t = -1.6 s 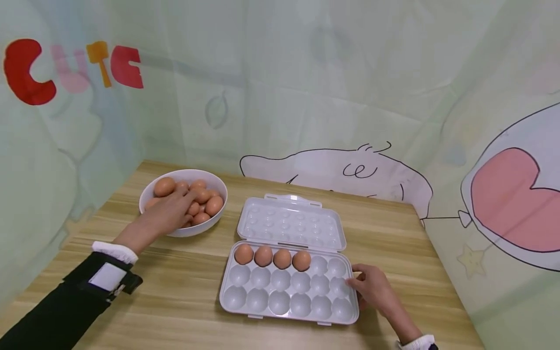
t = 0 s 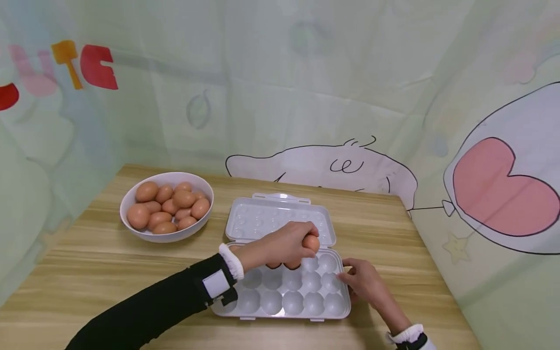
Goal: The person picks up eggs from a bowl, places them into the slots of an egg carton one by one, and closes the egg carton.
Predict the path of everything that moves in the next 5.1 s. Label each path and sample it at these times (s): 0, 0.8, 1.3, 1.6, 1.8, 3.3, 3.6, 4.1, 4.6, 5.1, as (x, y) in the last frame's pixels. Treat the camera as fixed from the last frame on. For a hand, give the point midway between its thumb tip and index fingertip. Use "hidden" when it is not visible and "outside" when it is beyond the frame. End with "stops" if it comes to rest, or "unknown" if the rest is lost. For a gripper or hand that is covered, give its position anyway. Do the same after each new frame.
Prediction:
brown egg: (311, 244) (313, 259) (313, 260) (313, 259) (313, 259) (309, 262) stops
brown egg: (184, 197) (184, 197) (184, 197) (184, 197) (184, 197) (184, 197) (186, 198) (188, 199) (188, 199) (216, 188)
left hand: (305, 245) (305, 259) (303, 260) (304, 260) (304, 259) (227, 199) (199, 198) (182, 205) (184, 202) (217, 187)

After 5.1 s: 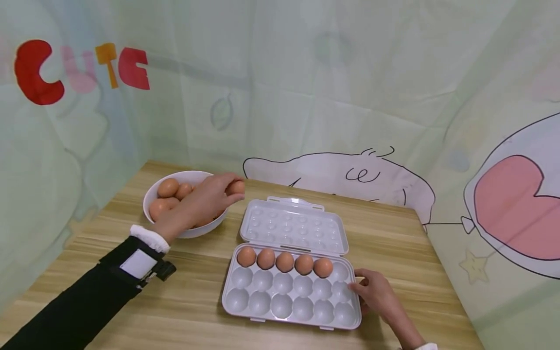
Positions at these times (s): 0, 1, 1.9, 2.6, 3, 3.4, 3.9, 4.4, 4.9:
brown egg: (235, 189) (337, 241) (346, 261) (343, 270) stops
left hand: (236, 188) (333, 243) (340, 261) (334, 269) (333, 270) (332, 270) (335, 265) (326, 255) (293, 228)

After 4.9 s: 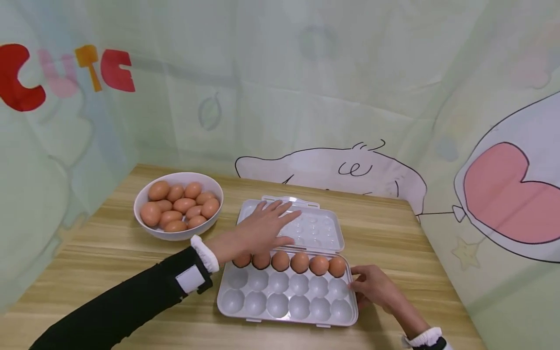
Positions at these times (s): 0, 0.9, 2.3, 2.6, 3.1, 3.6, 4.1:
brown egg: (158, 191) hidden (163, 182) (178, 171) (214, 200) (234, 259) (235, 275)
left hand: (287, 226) (189, 184) (163, 185) (175, 168) (210, 197) (232, 256) (232, 272)

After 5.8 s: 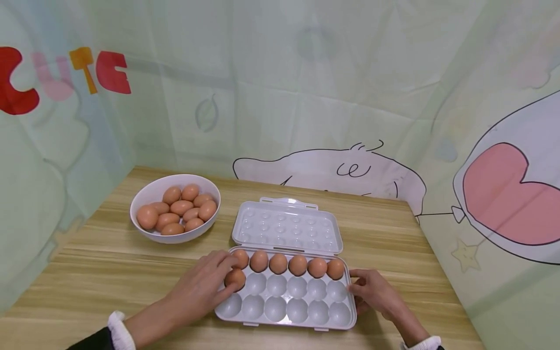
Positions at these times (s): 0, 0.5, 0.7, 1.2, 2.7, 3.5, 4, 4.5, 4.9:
brown egg: (207, 210) (207, 210) (207, 210) hidden (210, 207) (207, 184) (243, 204) (261, 259) (261, 281)
left hand: (231, 271) (225, 246) (223, 234) (210, 212) (206, 209) (207, 181) (243, 206) (260, 259) (259, 279)

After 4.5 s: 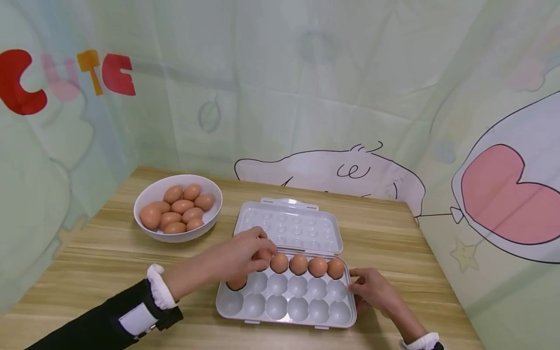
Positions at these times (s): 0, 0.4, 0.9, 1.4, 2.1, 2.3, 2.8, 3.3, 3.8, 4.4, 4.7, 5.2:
brown egg: (262, 257) (261, 279) (260, 282) stops
left hand: (261, 257) (259, 276) (254, 280) (250, 284) (252, 283) (252, 281) (252, 270) (251, 250) (219, 225) (173, 205) (165, 207) (156, 219)

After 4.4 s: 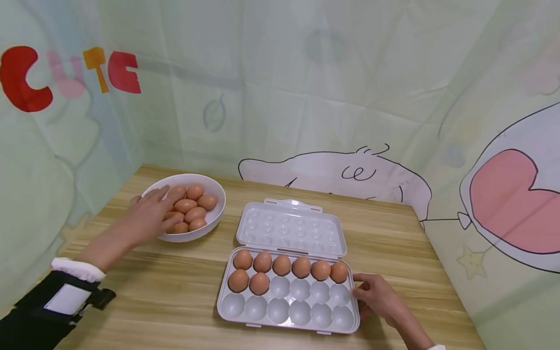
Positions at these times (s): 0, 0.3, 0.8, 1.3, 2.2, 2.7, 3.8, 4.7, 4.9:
brown egg: (156, 216) (157, 216) (159, 216) (158, 216) (232, 221) (277, 267) (284, 285) stops
left hand: (176, 205) (168, 206) (159, 218) (156, 216) (231, 227) (269, 267) (273, 289) (276, 284) (276, 274)

